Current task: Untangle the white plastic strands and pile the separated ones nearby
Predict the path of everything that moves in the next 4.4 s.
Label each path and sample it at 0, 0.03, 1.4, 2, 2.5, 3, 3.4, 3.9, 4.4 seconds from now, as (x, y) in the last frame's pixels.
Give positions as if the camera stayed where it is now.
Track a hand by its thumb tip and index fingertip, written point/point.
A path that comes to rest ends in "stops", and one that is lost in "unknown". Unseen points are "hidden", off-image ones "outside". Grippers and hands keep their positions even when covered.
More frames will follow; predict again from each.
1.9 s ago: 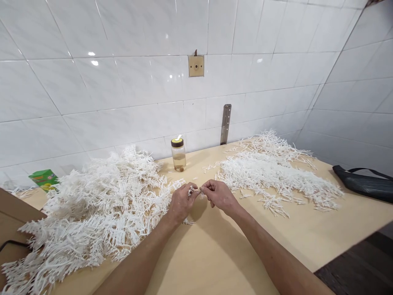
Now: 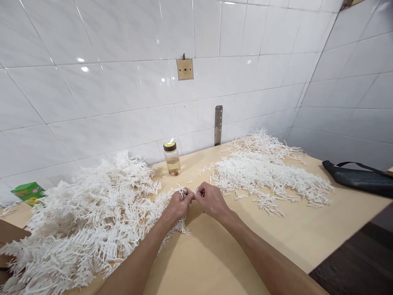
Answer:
left hand: (196, 194)/(192, 202) (196, 194)/(193, 202) (193, 196)/(197, 199) (192, 199)/(195, 205) (190, 196)/(193, 198) (193, 197)/(195, 202) (195, 197)/(195, 191) (183, 190)/(185, 185) (187, 191)/(193, 185)
right hand: (200, 194)/(199, 196) (200, 194)/(199, 196) (198, 192)/(196, 198) (199, 194)/(198, 199) (194, 194)/(195, 197) (201, 189)/(200, 193) (229, 175)/(230, 168) (205, 199)/(203, 202) (196, 204)/(190, 197)

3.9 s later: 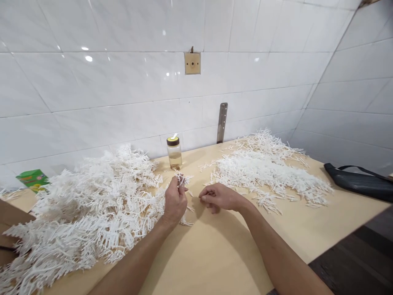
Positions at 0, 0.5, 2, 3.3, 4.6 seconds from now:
white branched plastic sprig: (183, 190) (191, 193) (206, 208) (206, 213) (208, 218)
left hand: (183, 184)/(186, 179) (187, 185)/(193, 179) (192, 193)/(196, 191) (194, 185)/(188, 195) (194, 185)/(193, 192)
right hand: (204, 194)/(202, 197) (196, 198)/(190, 191) (196, 184)/(200, 194) (198, 188)/(199, 191) (198, 185)/(199, 189)

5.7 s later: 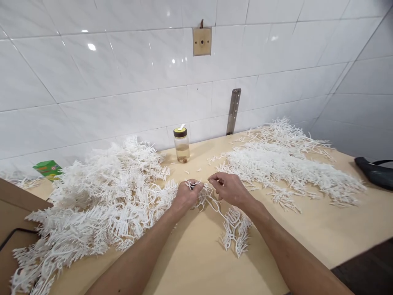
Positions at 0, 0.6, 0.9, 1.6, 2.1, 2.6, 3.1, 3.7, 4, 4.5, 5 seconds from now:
white branched plastic sprig: (221, 213) (221, 212) (226, 215) (224, 211) (219, 208) (218, 206) (217, 205) (196, 195) (213, 201) (202, 196) (202, 195)
left hand: (204, 183)/(201, 191) (205, 185)/(201, 192) (206, 185)/(202, 193) (205, 184)/(203, 190) (196, 178)/(195, 186) (201, 179)/(199, 185) (202, 181)/(200, 188) (196, 179)/(193, 187) (194, 174)/(193, 183) (197, 175)/(195, 185) (198, 176)/(196, 184)
right hand: (212, 181)/(209, 184) (209, 184)/(208, 188) (231, 172)/(228, 174) (207, 182)/(208, 187) (239, 166)/(239, 168) (204, 181)/(203, 184) (205, 184)/(205, 190) (199, 191)/(199, 198) (225, 171)/(225, 173) (199, 184)/(197, 189) (198, 183)/(200, 189)

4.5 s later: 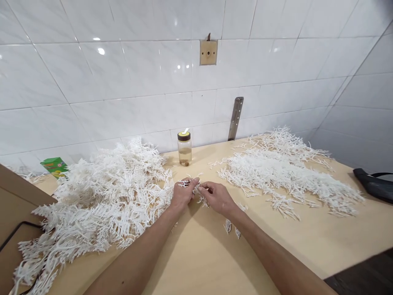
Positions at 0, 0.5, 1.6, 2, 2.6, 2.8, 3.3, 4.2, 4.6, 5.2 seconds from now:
white branched plastic sprig: (204, 199) (204, 198) (204, 196) (221, 207) (205, 201) (203, 201) (220, 207) (221, 207) (221, 205) (217, 195)
left hand: (199, 178)/(197, 187) (200, 179)/(198, 187) (200, 185)/(199, 190) (200, 180)/(198, 190) (201, 183)/(199, 190) (201, 185)/(198, 193) (200, 178)/(196, 187) (203, 181)/(200, 190) (200, 178)/(199, 190) (194, 176)/(194, 173)
right hand: (201, 187)/(199, 192) (200, 186)/(202, 192) (213, 183)/(210, 186) (241, 170)/(242, 169) (203, 187)/(204, 194) (204, 191)/(205, 196) (228, 176)/(228, 178) (218, 178)/(217, 183) (226, 172)/(226, 177) (229, 176)/(226, 176)

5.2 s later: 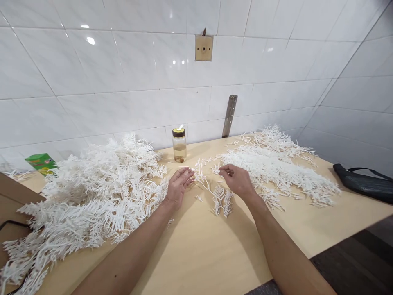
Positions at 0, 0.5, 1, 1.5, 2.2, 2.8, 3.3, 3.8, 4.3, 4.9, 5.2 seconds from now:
white branched plastic sprig: (210, 190) (200, 182) (208, 187) (205, 189) (204, 185) (198, 181) (196, 178) (195, 178) (194, 178) stops
left hand: (188, 172)/(188, 169) (197, 185)/(199, 177) (191, 173)/(188, 173) (196, 180)/(195, 178) (208, 185)/(207, 187) (206, 183)/(202, 185) (201, 179)/(197, 184) (203, 179)/(199, 185) (202, 178)/(199, 186) (202, 180)/(200, 183) (200, 177)/(197, 186)
right hand: (222, 172)/(219, 171) (201, 198)/(201, 204) (231, 165)/(231, 165) (216, 184)/(213, 185) (209, 172)/(210, 172) (209, 173)/(209, 173) (209, 182)/(206, 181) (206, 181)/(207, 185) (206, 186)/(206, 189) (204, 186)/(203, 190) (202, 184)/(203, 186)

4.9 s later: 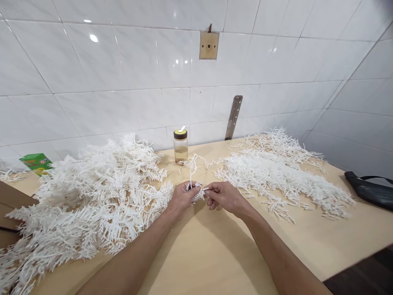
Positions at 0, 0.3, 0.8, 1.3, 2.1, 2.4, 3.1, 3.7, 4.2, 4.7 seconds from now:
right hand: (206, 193)/(205, 197) (204, 190)/(205, 192) (204, 193)/(204, 194) (206, 191)/(207, 192) (202, 187)/(203, 191) (203, 189)/(203, 192) (212, 184)/(210, 187) (203, 189)/(201, 191) (205, 189)/(206, 193) (205, 186)/(205, 190)

